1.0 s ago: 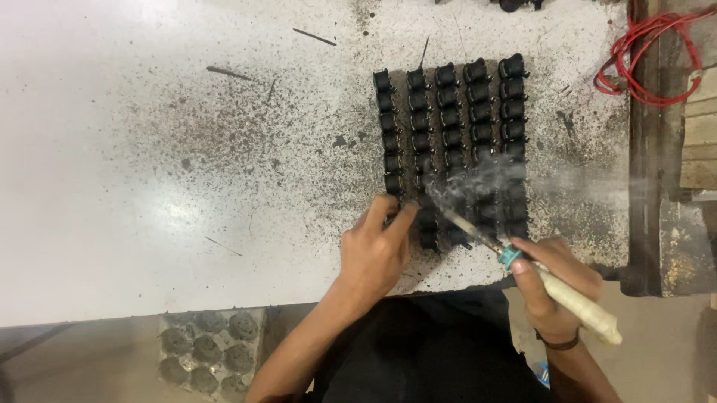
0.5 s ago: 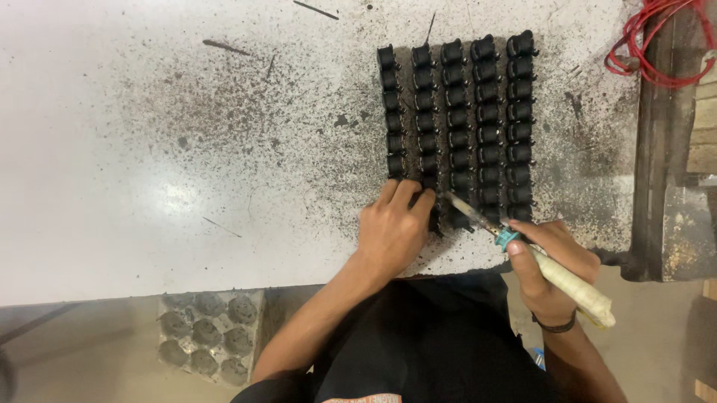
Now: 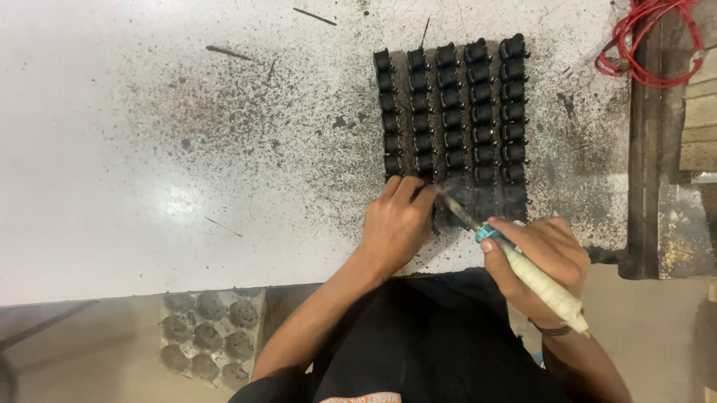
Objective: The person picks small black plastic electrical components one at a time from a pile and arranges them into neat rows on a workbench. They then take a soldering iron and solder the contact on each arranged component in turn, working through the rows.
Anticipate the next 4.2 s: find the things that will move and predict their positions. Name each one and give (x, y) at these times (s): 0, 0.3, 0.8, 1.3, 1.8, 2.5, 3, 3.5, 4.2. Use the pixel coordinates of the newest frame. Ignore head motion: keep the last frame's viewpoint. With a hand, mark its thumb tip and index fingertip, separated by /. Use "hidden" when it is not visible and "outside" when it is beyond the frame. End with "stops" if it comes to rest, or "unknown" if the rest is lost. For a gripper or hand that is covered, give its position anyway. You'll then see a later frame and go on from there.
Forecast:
soldering iron with cream handle and teal collar: (506, 254) (526, 265) (518, 275) (539, 280) (521, 299) (513, 301) (538, 300) (485, 302) (485, 301)
thin solder wire: (430, 188) (411, 194) (431, 213) (409, 211) (426, 232) (428, 231) (413, 228) (390, 235) (397, 234)
left hand: (422, 208)/(434, 188) (392, 223)/(405, 197) (420, 228)/(428, 211) (398, 221)/(399, 210) (411, 247)/(422, 233) (419, 244)/(428, 230) (407, 237)/(406, 228) (379, 249)/(384, 239) (393, 239)/(391, 232)
right hand: (491, 242)/(498, 224) (520, 258)/(521, 238) (501, 260)/(507, 242) (523, 265)/(528, 242) (509, 291)/(514, 269) (497, 285)/(503, 268) (521, 282)/(523, 266) (471, 296)/(474, 275) (463, 289)/(466, 275)

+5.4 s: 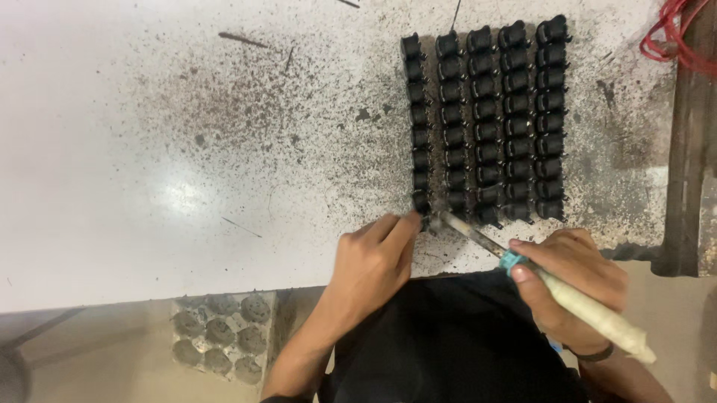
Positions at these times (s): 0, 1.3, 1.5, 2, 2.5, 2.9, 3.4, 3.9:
soldering iron with cream handle and teal collar: (536, 279) (532, 233) (528, 231) (493, 241) (535, 207) (533, 228) (514, 236) (533, 225)
thin solder wire: (421, 216) (421, 164) (426, 167) (427, 167) (404, 140) (427, 171) stops
left hand: (409, 233)/(415, 218) (395, 188)/(407, 166) (403, 184)/(420, 163) (414, 190)/(422, 176) (383, 155)/(390, 146) (404, 179)/(417, 169) (413, 185)/(422, 172) (414, 175)/(416, 170)
right hand: (516, 266)/(518, 247) (521, 226)/(525, 206) (517, 224)/(522, 201) (473, 227)/(480, 208) (524, 195)/(528, 178) (521, 217)/(523, 199) (493, 224)/(498, 201) (515, 212)/(520, 194)

